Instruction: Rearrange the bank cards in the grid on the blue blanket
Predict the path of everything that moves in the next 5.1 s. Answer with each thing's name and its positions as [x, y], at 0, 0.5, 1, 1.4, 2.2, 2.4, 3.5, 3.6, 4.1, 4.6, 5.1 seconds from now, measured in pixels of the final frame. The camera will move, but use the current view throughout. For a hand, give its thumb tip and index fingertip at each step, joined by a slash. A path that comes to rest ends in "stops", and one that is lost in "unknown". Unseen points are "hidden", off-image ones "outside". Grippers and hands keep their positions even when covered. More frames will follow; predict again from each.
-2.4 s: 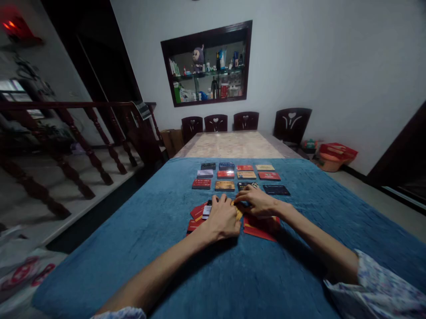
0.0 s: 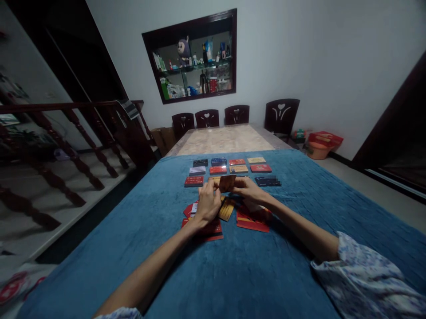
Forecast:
gold bank card: [227, 183] [224, 187] [224, 192] [224, 189] [219, 182] [217, 176] [215, 178] [216, 179] [215, 179] [212, 182] [212, 182]
left hand: [216, 190]/[220, 188] [213, 193]/[219, 179] [215, 198]/[223, 184] [213, 197]/[220, 183] [211, 191]/[215, 181] [209, 185]/[212, 174] [210, 186]/[213, 182] [210, 186]/[213, 183] [209, 187]/[213, 184] [208, 182]/[213, 176] [202, 185]/[206, 187]
right hand: [227, 191]/[224, 191] [239, 189]/[229, 187] [235, 190]/[228, 185] [234, 192]/[228, 183] [230, 189]/[227, 179] [226, 184]/[225, 177] [225, 186]/[224, 183] [225, 186]/[224, 183] [225, 186]/[224, 183] [223, 181]/[221, 178] [219, 189]/[215, 191]

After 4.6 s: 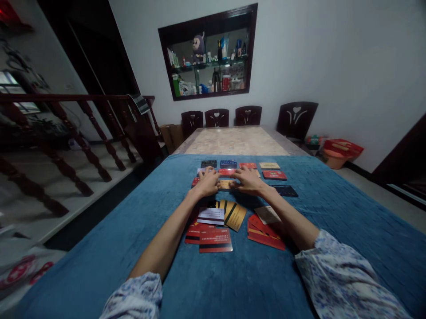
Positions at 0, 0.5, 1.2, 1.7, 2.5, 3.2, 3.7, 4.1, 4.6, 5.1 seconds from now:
lavender bank card: [211, 216] [211, 216] [211, 216] [210, 216] [210, 207] [208, 203] [209, 202] [210, 199] [209, 197] [207, 195]
left hand: [217, 185]/[222, 179] [210, 187]/[214, 190] [200, 213]/[205, 212] [202, 223]/[207, 216] [203, 209]/[203, 215] [196, 207]/[206, 198] [197, 208]/[206, 196] [199, 207]/[206, 192] [200, 207]/[205, 190] [197, 203]/[204, 188]
right hand: [233, 185]/[231, 181] [228, 193]/[224, 195] [222, 213]/[220, 206] [217, 224]/[218, 213] [220, 209]/[212, 208] [220, 205]/[212, 195] [220, 206]/[212, 193] [221, 205]/[213, 191] [218, 204]/[216, 189] [217, 202]/[215, 188]

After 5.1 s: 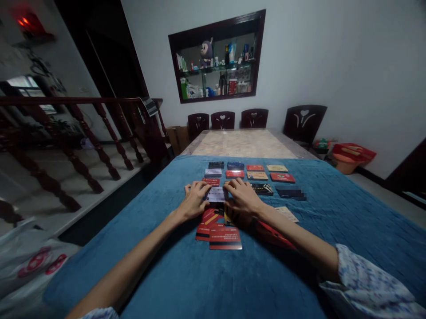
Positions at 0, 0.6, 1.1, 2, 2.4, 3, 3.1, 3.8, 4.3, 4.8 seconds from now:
lavender bank card: [216, 194] [214, 177] [214, 171] stops
left hand: [206, 202]/[213, 188] [205, 187]/[210, 178] [206, 178]/[210, 171] [207, 178]/[211, 173] [207, 178]/[211, 174] [205, 175]/[209, 170] [205, 175]/[209, 171] [203, 188]/[211, 181] [211, 212]/[215, 215] [221, 255]/[217, 237]
right hand: [226, 202]/[224, 188] [222, 186]/[222, 178] [221, 177]/[221, 172] [222, 178]/[220, 175] [221, 178]/[219, 174] [223, 177]/[220, 173] [223, 175]/[221, 171] [227, 186]/[226, 189] [232, 221]/[230, 223] [235, 242]/[232, 237]

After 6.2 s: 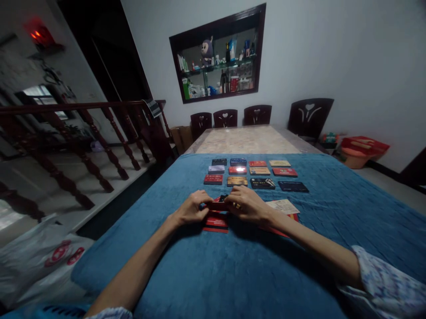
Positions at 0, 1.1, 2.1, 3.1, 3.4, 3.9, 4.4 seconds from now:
red bank card: [219, 206] [218, 198] [214, 189] [212, 175] stops
left hand: [206, 207]/[213, 207] [208, 205]/[216, 194] [207, 198]/[212, 183] [206, 183]/[211, 175] [207, 183]/[211, 177] [206, 184]/[211, 179] [206, 186]/[210, 180]
right hand: [229, 205]/[225, 206] [231, 202]/[223, 192] [224, 199]/[221, 185] [221, 182]/[220, 176] [221, 182]/[222, 179] [221, 184]/[216, 180] [222, 183]/[218, 181]

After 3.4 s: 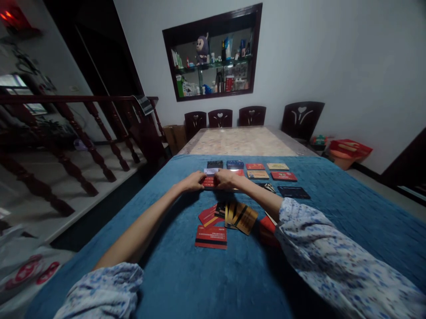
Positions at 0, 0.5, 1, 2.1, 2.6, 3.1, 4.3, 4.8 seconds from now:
red bank card: [209, 182] [208, 183] [208, 184] [210, 185] [217, 189] stops
gold bank card: [247, 220] [247, 220] [247, 220] [247, 220] [247, 220] [245, 222] [235, 211] [234, 211]
left hand: [202, 188]/[207, 181] [201, 189]/[206, 183] [201, 191]/[206, 185] [200, 191]/[206, 180] [207, 196]/[218, 187] [227, 220]/[250, 216] [228, 216]/[235, 212] [229, 218]/[234, 215]
right hand: [218, 188]/[218, 184] [218, 189]/[212, 185] [218, 189]/[214, 186] [220, 190]/[216, 184] [237, 191]/[231, 187] [249, 201]/[244, 201] [246, 221]/[241, 214] [247, 220]/[241, 215]

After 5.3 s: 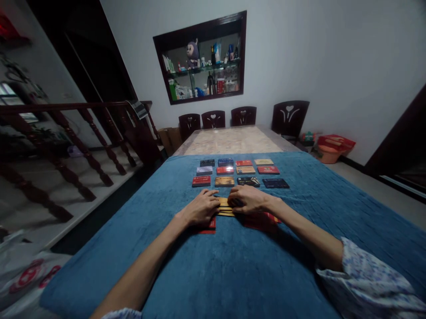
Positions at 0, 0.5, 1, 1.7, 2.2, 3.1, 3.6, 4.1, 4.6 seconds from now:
gold bank card: [224, 204] [225, 202] [225, 192] [226, 186] [225, 179] stops
left hand: [218, 210]/[219, 212] [216, 201]/[221, 201] [213, 195]/[222, 189] [213, 192]/[220, 182] [218, 186]/[222, 174] [217, 184]/[220, 177] stops
right hand: [235, 211]/[231, 207] [238, 201]/[230, 202] [236, 192]/[228, 188] [236, 191]/[227, 180] [236, 184]/[230, 175] [234, 182]/[230, 179] [234, 185]/[229, 182] [235, 185]/[227, 182] [233, 184]/[227, 178]

